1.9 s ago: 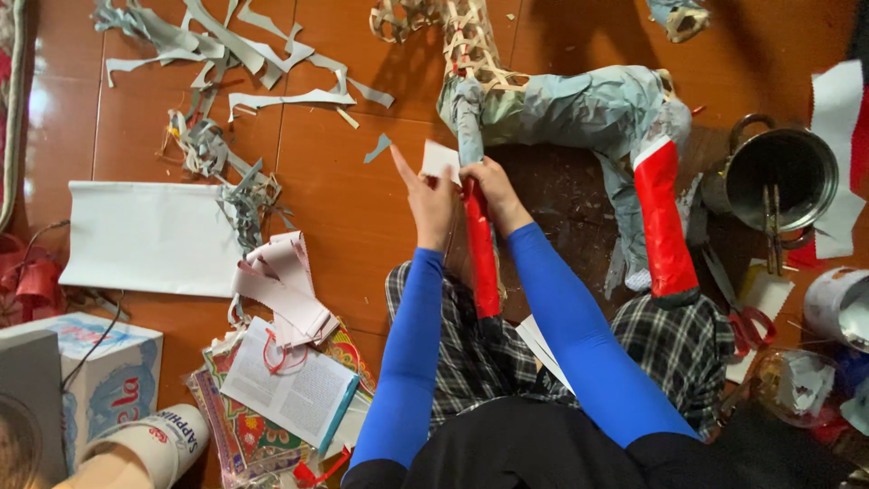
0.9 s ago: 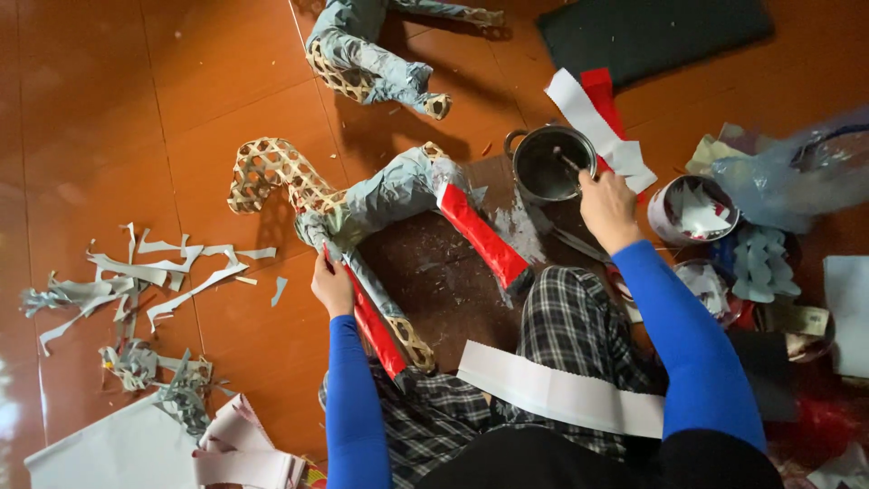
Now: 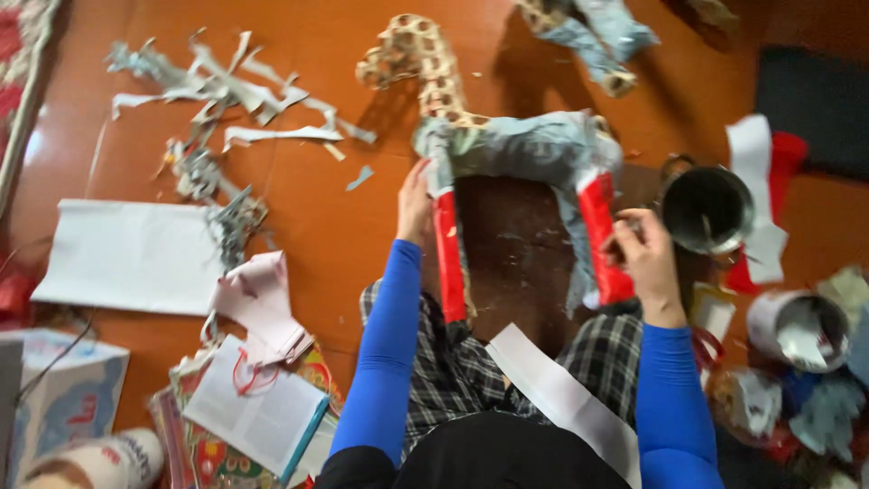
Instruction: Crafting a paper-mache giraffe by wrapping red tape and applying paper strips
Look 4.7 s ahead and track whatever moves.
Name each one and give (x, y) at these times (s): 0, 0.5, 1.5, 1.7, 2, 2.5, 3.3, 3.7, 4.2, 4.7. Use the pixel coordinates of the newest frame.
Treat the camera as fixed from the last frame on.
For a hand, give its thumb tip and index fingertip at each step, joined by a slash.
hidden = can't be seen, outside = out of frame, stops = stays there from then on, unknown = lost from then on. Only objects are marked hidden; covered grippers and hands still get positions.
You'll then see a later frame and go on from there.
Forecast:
paper-mache giraffe on a woven frame: (509, 147) (512, 148) (504, 138) (511, 140) (511, 135) (514, 134) (523, 130) (517, 111) (478, 48) (443, 88)
thin glue stick: (610, 236) (462, 208) (645, 196) (725, 220) stops
red strip with white edge: (447, 247) (458, 252) (447, 229) (450, 234) (451, 229) (460, 239) (458, 241) (455, 212) (487, 119) (519, 197)
left hand: (421, 175)/(423, 159) (425, 173)/(432, 165) (439, 172)/(433, 147) (437, 175)/(427, 146) (437, 182)/(419, 151) (464, 189)/(456, 164) (460, 204)/(441, 187) (422, 212)/(418, 207) (373, 203)/(401, 194) (493, 224)/(468, 185)
right hand: (620, 224)/(617, 217) (494, 230)/(484, 221) (645, 205)/(644, 185) (483, 191)/(484, 190) (455, 167)/(457, 175) (467, 167)/(463, 182) (458, 166)/(451, 167) (487, 217)/(469, 221) (507, 202)/(485, 170) (612, 214)/(613, 196)

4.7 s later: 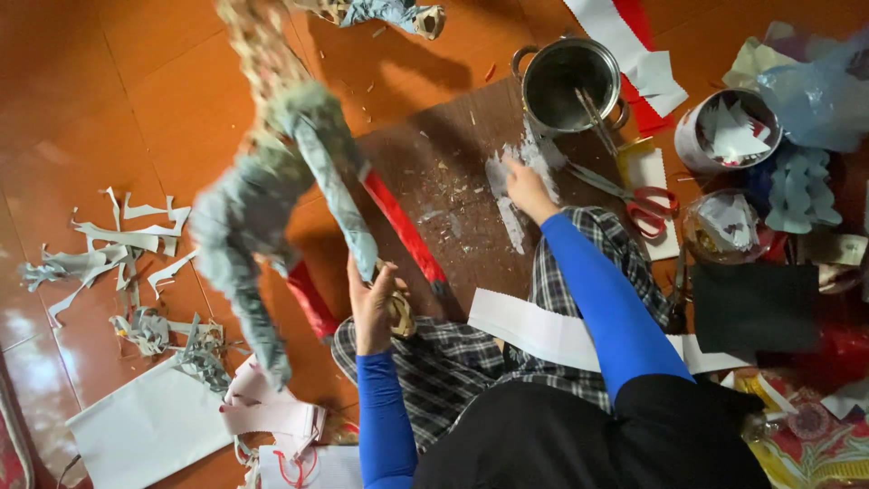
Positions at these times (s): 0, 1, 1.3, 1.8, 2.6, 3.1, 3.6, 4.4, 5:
paper-mache giraffe on a woven frame: (265, 183) (283, 198) stops
black paper sheet: (754, 308) (754, 308) (754, 308) (712, 306) (528, 265) (490, 309) (499, 310) (476, 296) (434, 308)
left hand: (392, 267)/(352, 245) (345, 321)/(340, 311) (343, 317)/(334, 306) (350, 315)/(344, 304) (492, 323)/(490, 299) (457, 327)/(463, 311) (439, 321)/(450, 309) (442, 318)/(442, 306) (394, 322)/(399, 325)
right hand: (504, 176)/(497, 158) (535, 201)/(545, 169) (664, 267)/(672, 274) (760, 309)/(800, 305) (505, 294)/(513, 304) (521, 278)/(517, 236) (539, 278)/(543, 292) (680, 263)/(687, 248) (450, 292)/(454, 286)

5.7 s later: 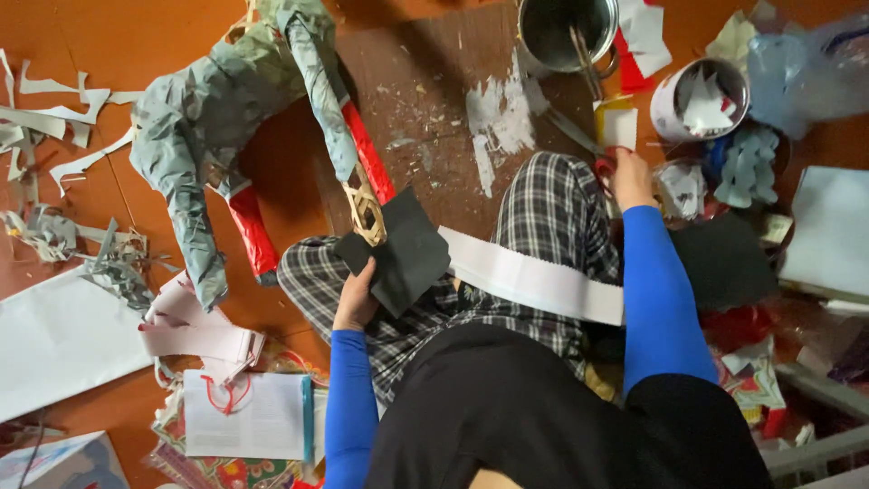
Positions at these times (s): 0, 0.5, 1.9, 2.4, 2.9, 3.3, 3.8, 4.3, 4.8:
red-handled scissors: (600, 156) (592, 143) (312, 142) (337, 178) (323, 156) (303, 154) (589, 203) (555, 182) (559, 205)
black paper sheet: (398, 253) (395, 254) (386, 201) (384, 204) (370, 217) (400, 214) (396, 258) (383, 256) (371, 244)
left hand: (371, 256)/(372, 252) (370, 249)/(375, 252) (391, 230)/(365, 189) (392, 235)/(370, 189) (400, 229)/(381, 190) (402, 245)/(398, 205) (356, 258)/(363, 255) (337, 257)/(359, 252) (331, 251)/(357, 245)
right hand: (614, 166)/(612, 149) (597, 156)/(605, 140) (335, 172)/(349, 164) (345, 165)/(363, 168) (337, 181)/(351, 182) (337, 159)/(346, 142) (585, 212)/(593, 190) (571, 187)/(572, 184) (414, 231)/(411, 196)

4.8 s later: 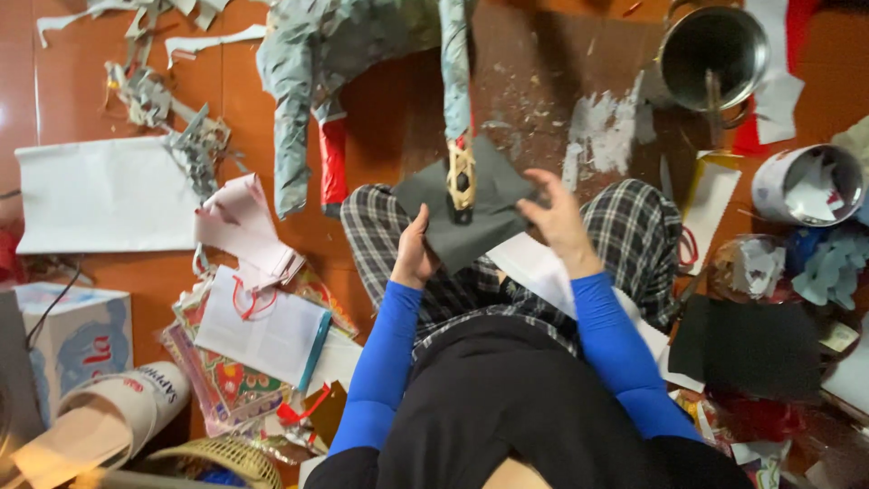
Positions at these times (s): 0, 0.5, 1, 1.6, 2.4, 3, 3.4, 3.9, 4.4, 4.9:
paper-mache giraffe on a woven frame: (376, 24) (376, 24) (376, 24) (376, 24) (376, 24) (376, 24) (376, 24) (376, 24) (375, 13) (381, 4)
black paper sheet: (464, 206) (448, 189) (444, 184) (469, 195) (472, 185) (457, 184) stops
long red strip with white backing: (543, 272) (543, 272) (543, 272) (543, 272) (543, 272) (543, 272) (543, 272) (543, 272) (586, 278) (650, 141)
red strip with white edge: (462, 119) (462, 119) (462, 119) (462, 119) (462, 119) (462, 119) (462, 119) (462, 119) (473, 138) (473, 138)
left hand: (421, 202)/(446, 205) (410, 189)/(458, 191) (459, 176)/(442, 171) (482, 171)/(448, 142) (473, 174)/(455, 156) (474, 178)/(457, 152) (463, 157)/(462, 162) (460, 152)/(460, 161) (465, 151)/(463, 160) (465, 157)/(459, 166)
right hand: (516, 207)/(526, 171) (476, 194)/(474, 194) (469, 162)/(469, 154) (488, 164)/(478, 161) (474, 202)/(479, 186) (465, 182)/(462, 168) (460, 170)/(454, 160) (522, 243)/(531, 216) (535, 216)/(532, 211) (630, 89)/(639, 91)

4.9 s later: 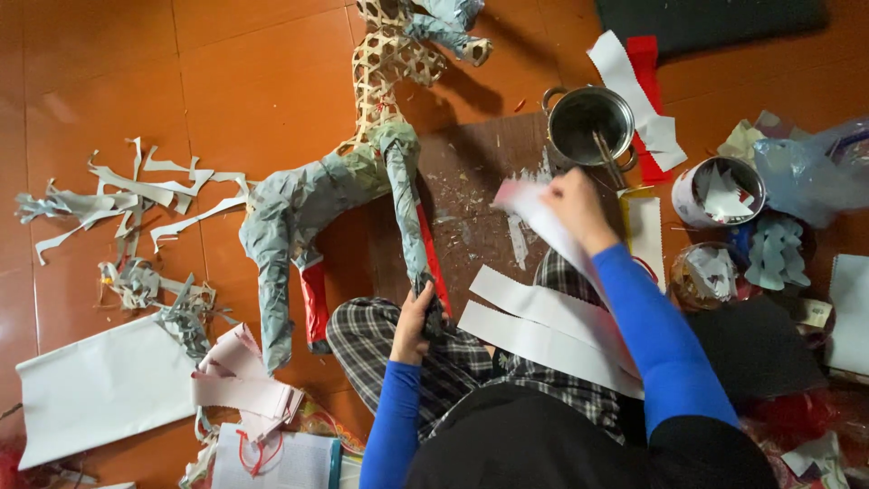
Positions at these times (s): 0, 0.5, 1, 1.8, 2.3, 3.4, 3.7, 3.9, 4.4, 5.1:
paper-mache giraffe on a woven frame: (333, 186) (336, 179) (330, 166) (323, 190) (323, 190) (312, 194) (321, 175) (316, 186) (331, 179) (330, 185)
black paper sheet: (430, 306) (434, 310) (430, 285) (443, 309) stops
long red strip with white backing: (563, 238) (627, 212) (597, 206) (436, 270) (470, 249) (493, 240) (444, 270) (417, 272) (397, 281) (328, 244)
red strip with white edge: (433, 261) (436, 236) (425, 232) hidden hidden hidden hidden hidden hidden hidden
left hand: (429, 280)/(427, 289) (432, 292)/(437, 293) (432, 262)/(430, 267) (401, 280)/(410, 287) (405, 284)/(412, 290) (434, 279)/(416, 268) (440, 264)/(418, 246) (442, 277)/(423, 253) (414, 272)/(364, 263) (387, 245)/(358, 239)
right hand: (542, 196)/(549, 196) (542, 143)/(555, 127) (528, 182)/(518, 165) (419, 297)/(402, 275) (458, 278)/(463, 270) (601, 181)/(608, 213) (446, 249)/(439, 246) (417, 238)/(422, 254) (421, 243)/(416, 248) (426, 264)/(438, 234)

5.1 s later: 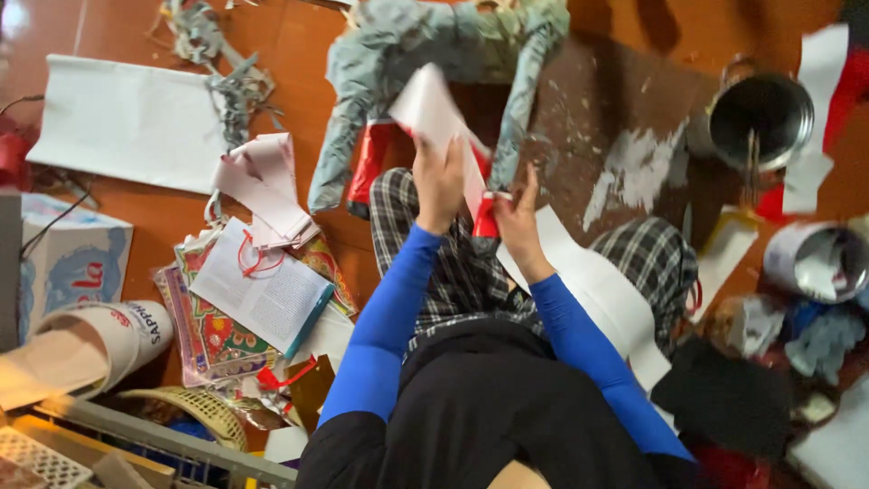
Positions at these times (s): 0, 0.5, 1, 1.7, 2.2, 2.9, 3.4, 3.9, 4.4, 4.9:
paper-mache giraffe on a woven frame: (448, 43) (452, 37) (433, 5) (430, 31) (404, 12) (425, 29) (432, 37) (415, 49) (432, 31) (432, 34)
long red strip with white backing: (441, 122) (602, 192) (569, 145) (487, 170) (555, 85) (545, 162) (500, 173) (489, 172) (517, 127) (496, 164)
left hand: (464, 146)/(440, 123) (520, 194)/(496, 188) (505, 175)/(483, 163) (489, 163)/(453, 115) (549, 138)/(524, 75) (503, 166)/(483, 148) (525, 180)/(485, 133) (524, 76)/(512, 24) (523, 136)/(496, 124) (513, 154)/(490, 129)
right hand: (491, 189)/(518, 164) (524, 180)/(529, 189) (520, 170)/(504, 184) (488, 129)/(484, 161) (505, 135)/(521, 138) (570, 160)/(556, 177) (516, 116)/(490, 127) (479, 159)/(503, 129) (531, 120)/(526, 132) (510, 115)/(503, 119)

